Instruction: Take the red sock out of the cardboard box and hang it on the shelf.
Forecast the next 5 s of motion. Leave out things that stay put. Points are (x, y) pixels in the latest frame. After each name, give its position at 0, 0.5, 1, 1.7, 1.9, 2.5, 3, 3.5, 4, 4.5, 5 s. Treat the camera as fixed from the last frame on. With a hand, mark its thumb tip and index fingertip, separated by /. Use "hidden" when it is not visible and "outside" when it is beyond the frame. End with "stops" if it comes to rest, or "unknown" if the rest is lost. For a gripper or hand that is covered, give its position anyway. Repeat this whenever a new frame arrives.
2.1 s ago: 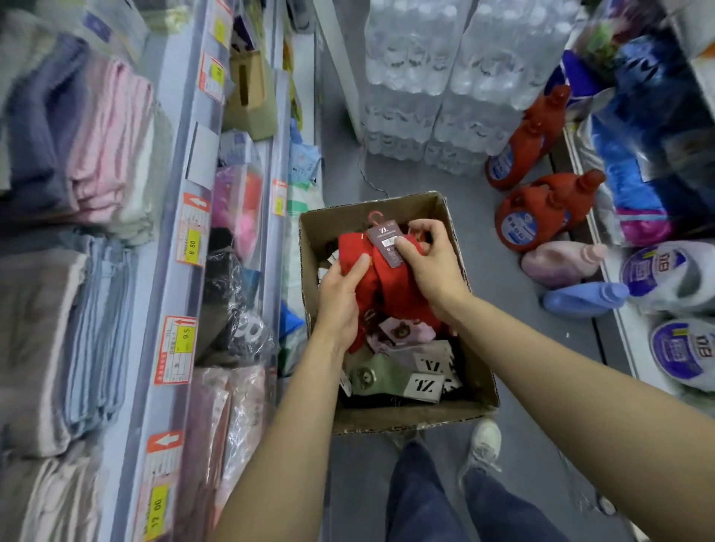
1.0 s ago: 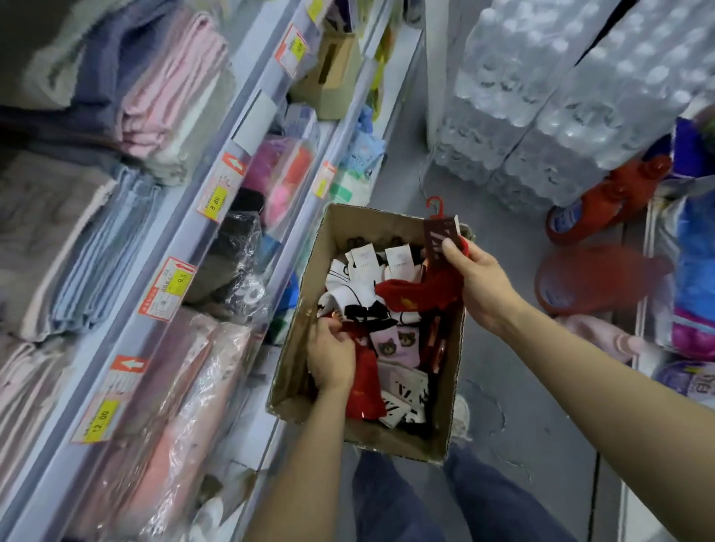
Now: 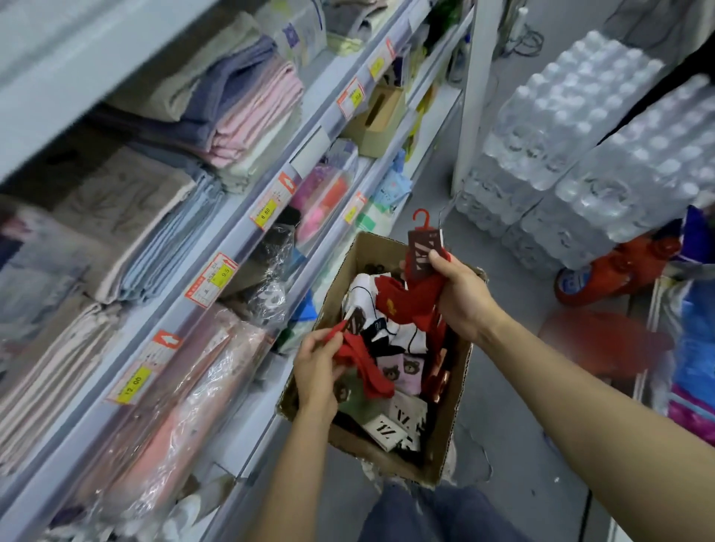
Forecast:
red sock with dark tag and gold emblem: (420, 291) (407, 313) (390, 280) (232, 285) (130, 370) hidden hidden hidden hidden hidden hidden
red sock with dark tag and small gold mark: (360, 355) (373, 348) (334, 311) (118, 453) outside hidden hidden hidden hidden hidden hidden
left hand: (340, 336)/(338, 334) (354, 330)/(359, 316) (319, 289)/(314, 272) outside unknown
right hand: (428, 255)/(414, 249) (408, 279)/(393, 276) (389, 255)/(380, 247) (158, 262)/(139, 229) outside unknown

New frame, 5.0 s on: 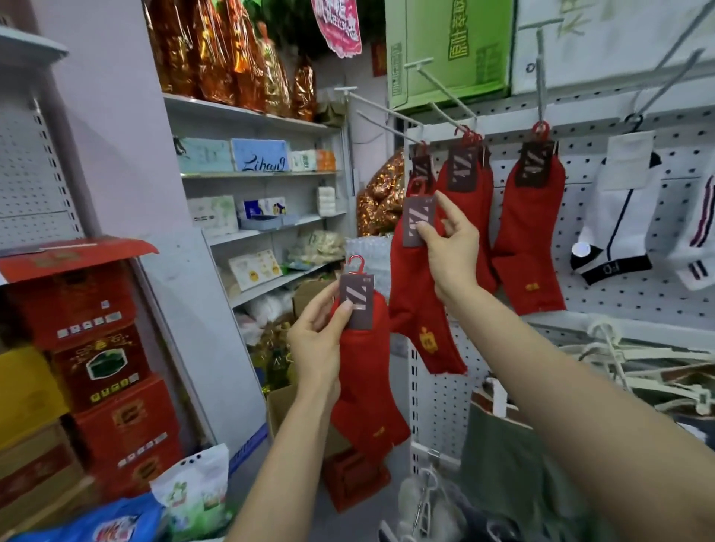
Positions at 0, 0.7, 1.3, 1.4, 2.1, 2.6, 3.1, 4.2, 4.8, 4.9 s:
red sock with dark tag and gold emblem: (419, 285) (418, 223) (410, 209) stops
red sock with dark tag and small gold mark: (364, 369) (371, 323) (403, 314) (415, 312) (497, 324) (537, 287) (540, 243) (528, 238) (522, 234) (522, 234)
left hand: (350, 303)/(338, 282) (336, 249)/(331, 231) (367, 241)/(364, 226) (376, 241)/(374, 225) (482, 241)/(481, 224) (541, 125)/(537, 95) (538, 88)/(536, 84) (527, 117)/(522, 100) (491, 305)/(486, 286) (485, 340)/(482, 317)
right hand: (418, 227)/(436, 195) (414, 167)/(428, 142) (403, 193)/(412, 174) (403, 213)/(404, 203) (500, 253)/(510, 231) (560, 205)/(569, 186) (554, 160)/(563, 140) (554, 177)/(567, 158) (553, 305)/(558, 287) (552, 347)/(556, 327)

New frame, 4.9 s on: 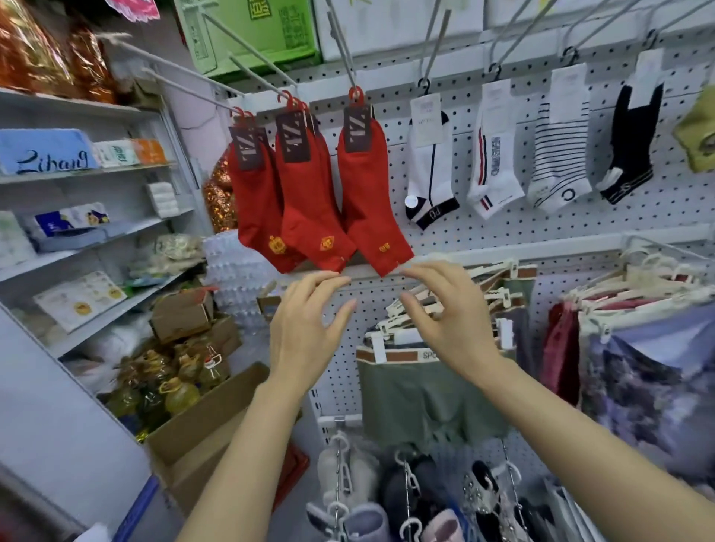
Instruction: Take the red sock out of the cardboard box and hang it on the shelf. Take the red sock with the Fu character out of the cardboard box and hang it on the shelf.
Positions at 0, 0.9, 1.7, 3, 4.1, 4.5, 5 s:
left hand: (351, 301)/(344, 280) outside outside unknown
right hand: (404, 289)/(404, 272) outside outside unknown

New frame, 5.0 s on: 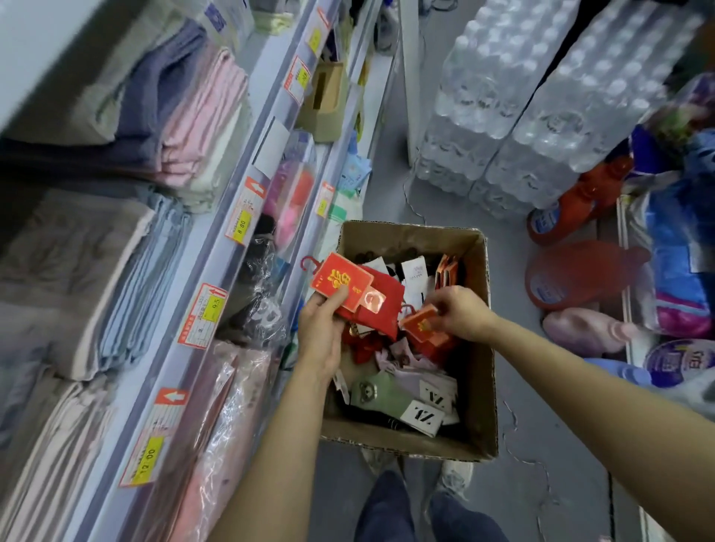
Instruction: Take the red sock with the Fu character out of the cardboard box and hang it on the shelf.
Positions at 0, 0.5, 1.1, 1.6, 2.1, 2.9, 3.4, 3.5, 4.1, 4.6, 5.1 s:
red Fu sock with orange dot: (360, 294) (307, 333) outside hidden hidden hidden hidden hidden hidden hidden hidden
red Fu sock with gold character: (428, 332) (405, 313) outside hidden hidden hidden hidden hidden hidden hidden hidden
left hand: (347, 290)/(348, 282) (292, 316)/(273, 298) outside unknown
right hand: (429, 319)/(427, 315) (401, 248)/(395, 241) (248, 540)/(263, 480) unknown

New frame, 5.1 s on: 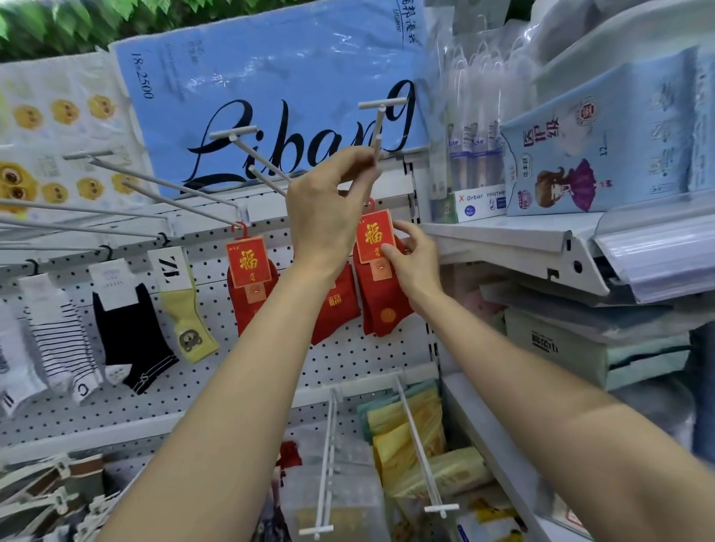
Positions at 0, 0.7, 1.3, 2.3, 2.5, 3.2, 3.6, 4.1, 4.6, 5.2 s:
left hand: (376, 164)/(376, 151) (381, 299)/(371, 274) outside/(434, 498) unknown
right hand: (382, 242)/(389, 220) (400, 285)/(401, 261) outside/(514, 504) unknown

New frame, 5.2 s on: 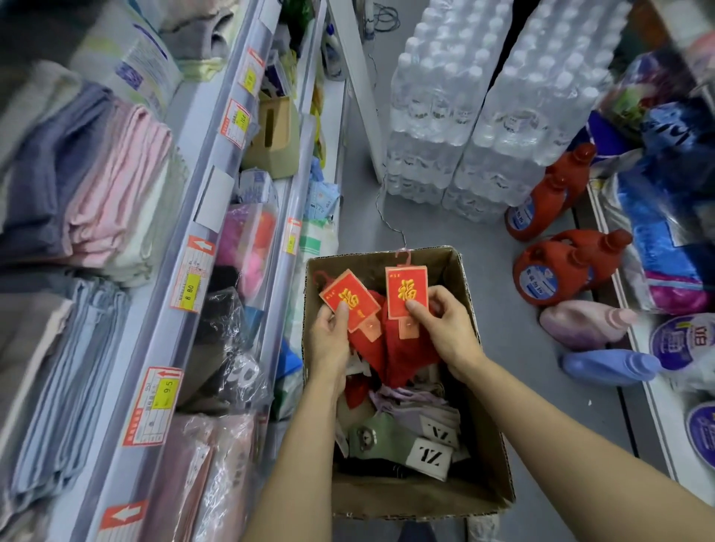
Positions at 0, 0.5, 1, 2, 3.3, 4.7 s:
red sock with Fu tag: (360, 318) (329, 358) outside hidden hidden hidden
red sock with Fu tag: (409, 322) (405, 343) outside hidden hidden hidden
left hand: (344, 302)/(352, 300) (329, 348)/(299, 306) outside unknown
right hand: (407, 301)/(411, 302) (395, 301)/(403, 261) outside/(431, 541) unknown

